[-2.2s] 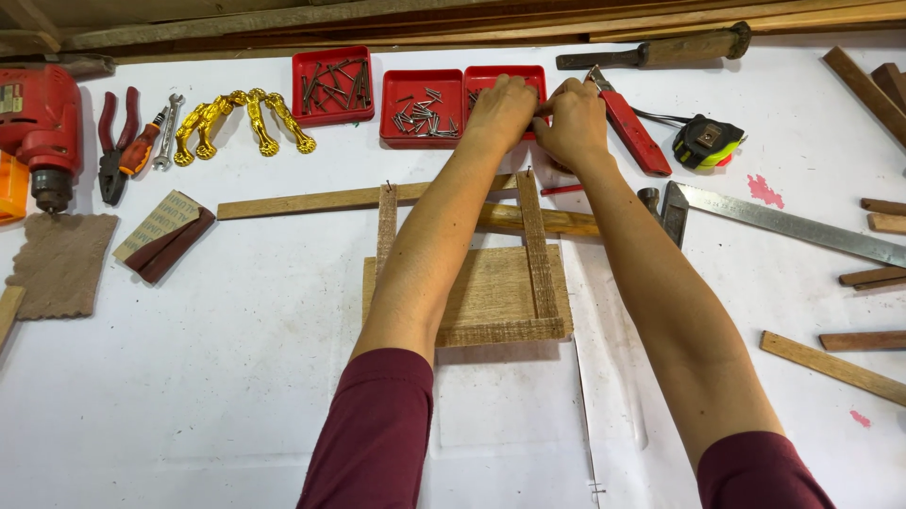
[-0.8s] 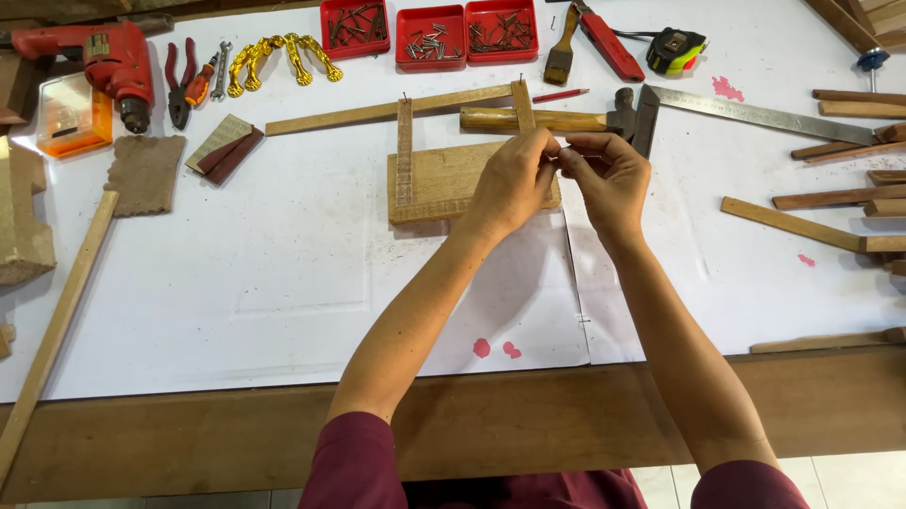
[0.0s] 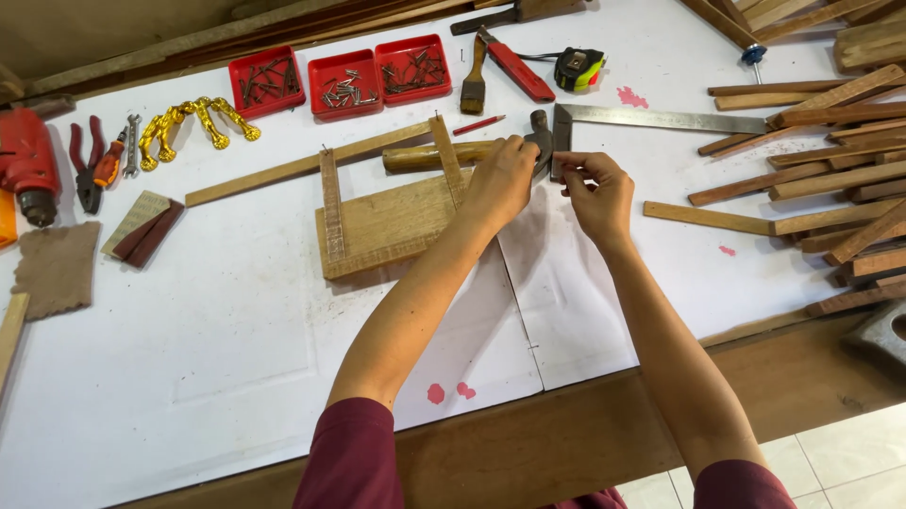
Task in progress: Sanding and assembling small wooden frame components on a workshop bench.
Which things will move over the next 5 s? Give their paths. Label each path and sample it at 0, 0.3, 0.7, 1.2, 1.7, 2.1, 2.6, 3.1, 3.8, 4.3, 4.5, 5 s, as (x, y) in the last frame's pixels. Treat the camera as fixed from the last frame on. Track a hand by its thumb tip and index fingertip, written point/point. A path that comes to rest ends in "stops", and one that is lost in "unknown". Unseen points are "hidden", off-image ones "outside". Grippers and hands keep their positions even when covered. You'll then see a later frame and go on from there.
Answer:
claw hammer with wooden handle: (478, 153) (481, 156) (486, 160) (537, 160) (574, 151) (555, 144) (376, 209) (340, 280) (350, 291) (349, 287) (360, 278) (382, 276)
steel try square with dark handle: (630, 119) (630, 119) (632, 122) (677, 126) (687, 129) stops
wooden slat frame with one long rail: (388, 195) (388, 195) (388, 195) (388, 195) (388, 195) (388, 195) (388, 195) (388, 195) (371, 204) (365, 205) (365, 205) (373, 204)
left hand: (522, 170)/(532, 155) (524, 164)/(527, 127) (529, 167)/(533, 148) (583, 174)/(586, 153) (623, 172)/(625, 153) (598, 150)/(612, 131) (434, 178)/(413, 142) (375, 260)/(359, 241) (379, 266)/(372, 249) (384, 266)/(373, 246) (392, 254)/(387, 241) (412, 256)/(410, 240)
right hand: (569, 169)/(558, 156) (577, 167)/(566, 153) (572, 166)/(571, 148) (611, 170)/(621, 147) (643, 176)/(657, 149) (636, 156)/(650, 126) (465, 160)/(457, 135) (422, 271)/(418, 237) (436, 262)/(428, 241) (444, 264)/(437, 220) (451, 259)/(441, 221) (456, 253)/(448, 233)

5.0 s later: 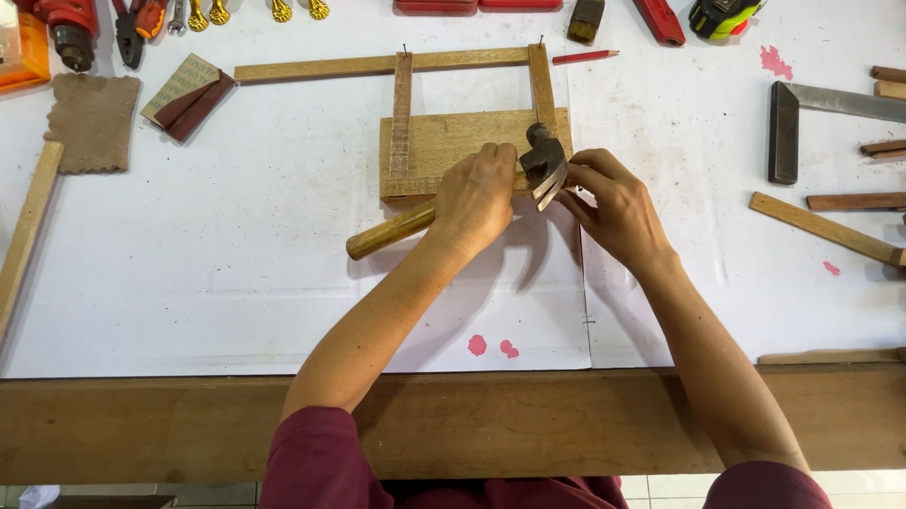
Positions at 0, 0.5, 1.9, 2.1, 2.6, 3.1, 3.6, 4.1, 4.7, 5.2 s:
claw hammer with wooden handle: (459, 204) (456, 207) (500, 204) (503, 203) (501, 205) (501, 203) stops
left hand: (498, 188)/(501, 170) (497, 185)/(499, 170) (537, 185)/(543, 163) (542, 186)/(548, 167) (537, 190)/(545, 171) (539, 186)/(544, 170) stops
right hand: (559, 196)/(557, 171) (560, 195)/(560, 173) (581, 162)/(598, 138) (582, 163)/(599, 145) (600, 177)/(591, 162) (588, 172)/(587, 165) (584, 177)/(579, 164) (587, 175)/(585, 164) (588, 175)/(581, 165) (590, 177)/(591, 165)

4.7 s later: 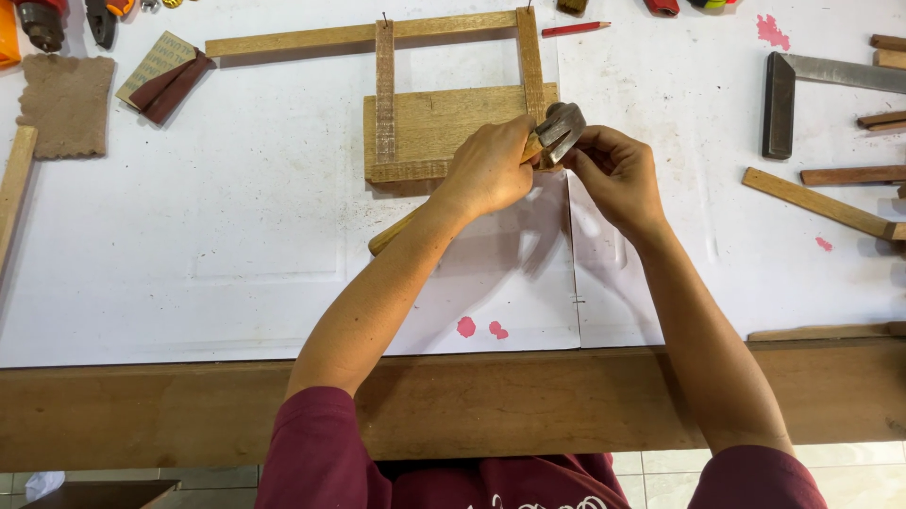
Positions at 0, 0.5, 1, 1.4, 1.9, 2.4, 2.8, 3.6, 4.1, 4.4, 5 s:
claw hammer with wooden handle: (483, 181) (485, 177) (484, 174) (477, 154) (455, 76) outside outside outside outside outside (466, 8)
small metal nail: hidden hidden (552, 158) (542, 138) hidden hidden hidden hidden hidden hidden hidden
small metal nail: hidden hidden hidden hidden hidden hidden hidden hidden outside outside (518, 24)
left hand: (521, 163)/(525, 151) (524, 164)/(525, 152) (520, 167)/(527, 155) (520, 144)/(521, 130) (495, 51)/(497, 39) outside outside outside outside outside outside
right hand: (569, 152)/(562, 142) (571, 154)/(571, 141) (568, 153)/(569, 143) (555, 144)/(558, 118) (527, 52)/(541, 28) outside outside outside outside outside (518, 17)/outside

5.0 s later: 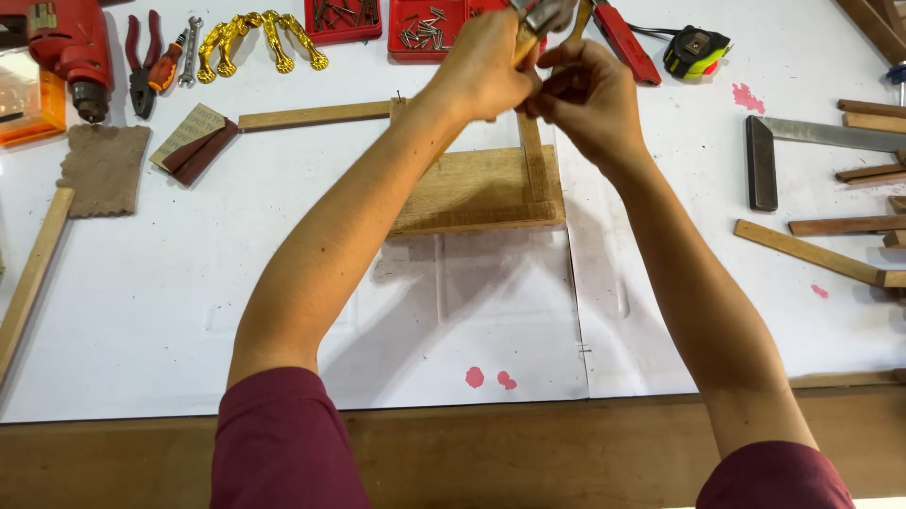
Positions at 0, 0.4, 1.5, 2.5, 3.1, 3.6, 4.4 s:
claw hammer with wooden handle: (481, 88) (498, 196) (503, 228) (488, 235) (488, 239) (486, 236) (478, 248)
small metal nail: (530, 100) (554, 182) hidden (558, 203) stops
left hand: (528, 79)/(525, 69) (539, 182)/(539, 173) (525, 214)/(533, 203) (558, 199)/(540, 183) (556, 202)/(538, 187) (555, 199)/(535, 185) (551, 216)/(536, 198)
right hand: (532, 97)/(541, 63) (563, 187)/(563, 176) (563, 209)/(557, 191) (554, 199)/(591, 183) (559, 199)/(589, 186) (556, 202)/(589, 190) (553, 210)/(589, 192)

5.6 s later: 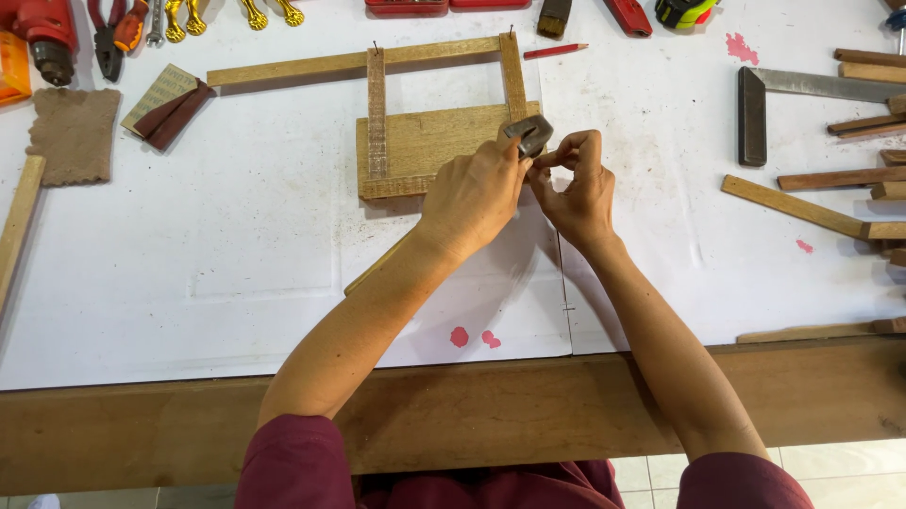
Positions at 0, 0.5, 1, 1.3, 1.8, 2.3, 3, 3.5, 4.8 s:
claw hammer with wooden handle: (456, 204) (454, 207) (457, 193) (457, 204) (464, 195) (460, 202) (457, 212) (412, 210) (417, 214)
left hand: (528, 163)/(506, 154) (525, 169)/(510, 154) (519, 158)/(501, 154) (523, 164)/(505, 154) (532, 159)/(514, 153) (527, 166)/(509, 161) (521, 175)/(502, 170) (460, 177)/(449, 142) (472, 191)/(463, 182)
right hand: (536, 167)/(565, 150) (539, 169)/(564, 148) (536, 177)/(561, 136) (537, 165)/(561, 134) (540, 166)/(564, 143) (541, 167)/(563, 147) (536, 168)/(562, 145) (505, 200)/(512, 161) (530, 184)/(526, 165)

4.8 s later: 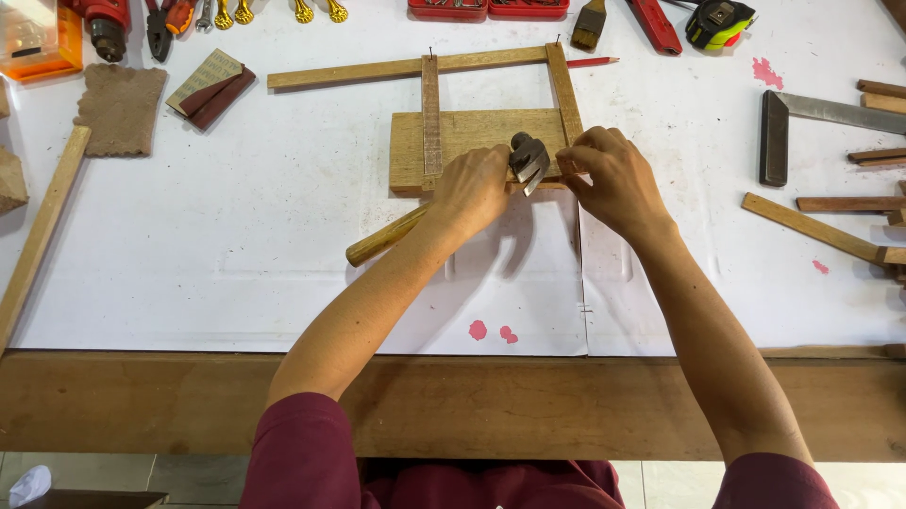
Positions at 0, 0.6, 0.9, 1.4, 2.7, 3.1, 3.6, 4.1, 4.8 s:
claw hammer with wooden handle: (450, 202) (371, 204) (373, 205) (385, 203) outside outside outside outside outside
left hand: (505, 183)/(497, 174) (434, 192)/(413, 161) (428, 196)/(412, 164) (426, 185)/(426, 162) outside outside outside outside outside
right hand: (564, 178)/(562, 159) (485, 195)/(481, 162) (474, 187)/(469, 174) (479, 181)/(474, 168) outside outside outside outside outside

